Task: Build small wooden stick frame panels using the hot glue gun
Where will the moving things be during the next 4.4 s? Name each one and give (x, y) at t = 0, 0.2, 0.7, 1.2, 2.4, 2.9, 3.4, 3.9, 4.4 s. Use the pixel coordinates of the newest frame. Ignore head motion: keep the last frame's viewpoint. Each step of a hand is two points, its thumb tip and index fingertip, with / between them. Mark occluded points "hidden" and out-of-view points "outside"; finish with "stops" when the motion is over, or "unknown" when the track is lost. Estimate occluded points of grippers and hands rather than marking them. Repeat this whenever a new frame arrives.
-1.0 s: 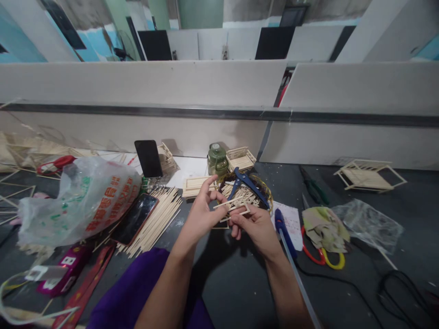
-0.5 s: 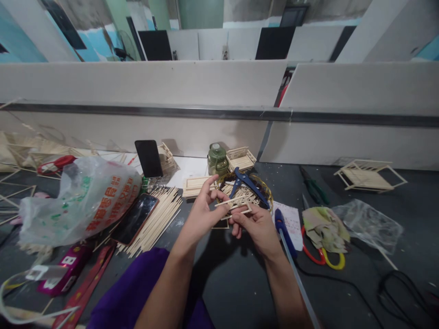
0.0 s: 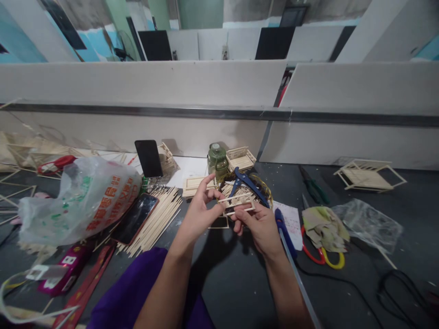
left hand: (227, 202)/(216, 176) (227, 203)/(215, 176) (226, 204)/(215, 176) (229, 204)/(218, 176) (232, 212)/(221, 177) (235, 205)/(223, 176) stops
right hand: (236, 210)/(236, 210) (235, 211)/(236, 211) (234, 213)/(234, 213) (240, 207)/(240, 207) (243, 204)/(243, 203) (234, 211)/(233, 204) (233, 210)/(232, 209) (232, 211)/(232, 214) (232, 211)/(233, 213)

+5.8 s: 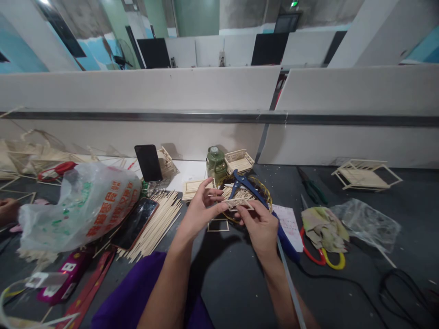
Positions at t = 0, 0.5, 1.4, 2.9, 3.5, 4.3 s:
wooden lattice panel: (237, 205) (235, 202) (231, 205) (231, 197) (228, 197) (191, 191)
left hand: (229, 205)/(215, 179) (240, 216)/(222, 177) (233, 230)/(223, 176) (219, 200)/(207, 177) (215, 200)/(206, 177) (185, 192)/(171, 184)
right hand: (239, 207)/(239, 205) (244, 209)/(239, 205) (246, 211)/(247, 203) (241, 205)/(242, 207) (237, 206)/(238, 209) (222, 215)/(224, 215)

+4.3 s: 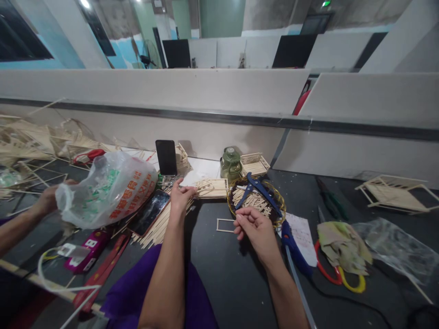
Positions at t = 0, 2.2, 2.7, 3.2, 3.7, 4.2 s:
blue hot glue gun: (294, 247) (294, 247) (302, 243) (308, 240) (311, 251) (309, 248)
left hand: (199, 188)/(185, 179) outside/(328, 320) outside/(375, 322) outside/(343, 276) (217, 227)/(214, 207) (222, 231)/(219, 205)
right hand: (236, 215)/(237, 215) (220, 258)/(223, 262) unknown

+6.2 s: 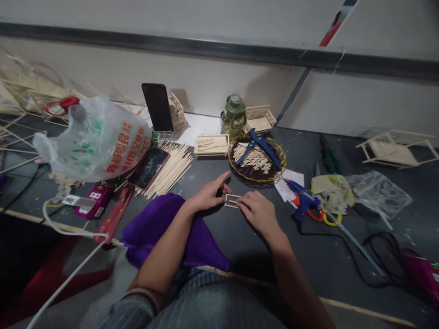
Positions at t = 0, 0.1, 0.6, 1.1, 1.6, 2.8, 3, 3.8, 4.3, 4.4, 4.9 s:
left hand: (225, 201)/(231, 172) (225, 200)/(231, 172) (227, 197)/(231, 172) (226, 193)/(229, 171) (226, 189)/(227, 169) (225, 192)/(229, 172) (226, 192)/(229, 172) (226, 192)/(229, 171) (224, 196)/(231, 173) stops
right hand: (239, 203)/(237, 204) (238, 203)/(237, 204) (258, 192)/(252, 191) (239, 198)/(239, 201) (258, 160)/(257, 161) (239, 203)/(239, 205) (238, 204)/(237, 206) (239, 204)/(239, 207) (237, 202)/(239, 206) (237, 202)/(239, 206) (249, 197)/(248, 199)

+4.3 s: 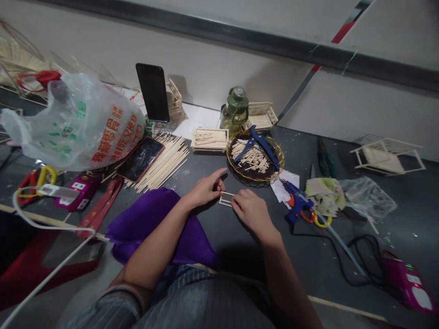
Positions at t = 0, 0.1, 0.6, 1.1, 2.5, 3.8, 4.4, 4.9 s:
left hand: (220, 194)/(228, 170) (220, 194)/(229, 170) (221, 194)/(228, 170) (221, 196)/(230, 171) (223, 190)/(229, 172) (241, 165)/(232, 151) (226, 160)/(225, 151) (232, 163)/(226, 151)
right hand: (232, 201)/(234, 204) (233, 201)/(235, 205) (245, 196)/(244, 198) (235, 203)/(234, 205) (252, 189)/(248, 189) (274, 159)/(269, 157) (264, 170)/(261, 169) (263, 167)/(260, 165)

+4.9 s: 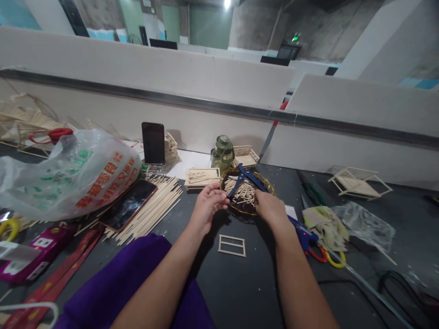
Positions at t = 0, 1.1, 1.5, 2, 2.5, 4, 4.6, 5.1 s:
left hand: (228, 196)/(220, 186) (227, 221)/(230, 207) (226, 232)/(233, 215) (225, 236)/(235, 217) (227, 238)/(239, 219) (224, 235)/(236, 214) (226, 237)/(237, 215) (227, 240)/(239, 217)
right hand: (258, 200)/(255, 200) (246, 230)/(241, 229) (238, 231)/(233, 230) (236, 239)/(230, 241) (245, 235)/(237, 231) (245, 235)/(239, 235) (245, 237)/(241, 240) (244, 240)/(240, 243)

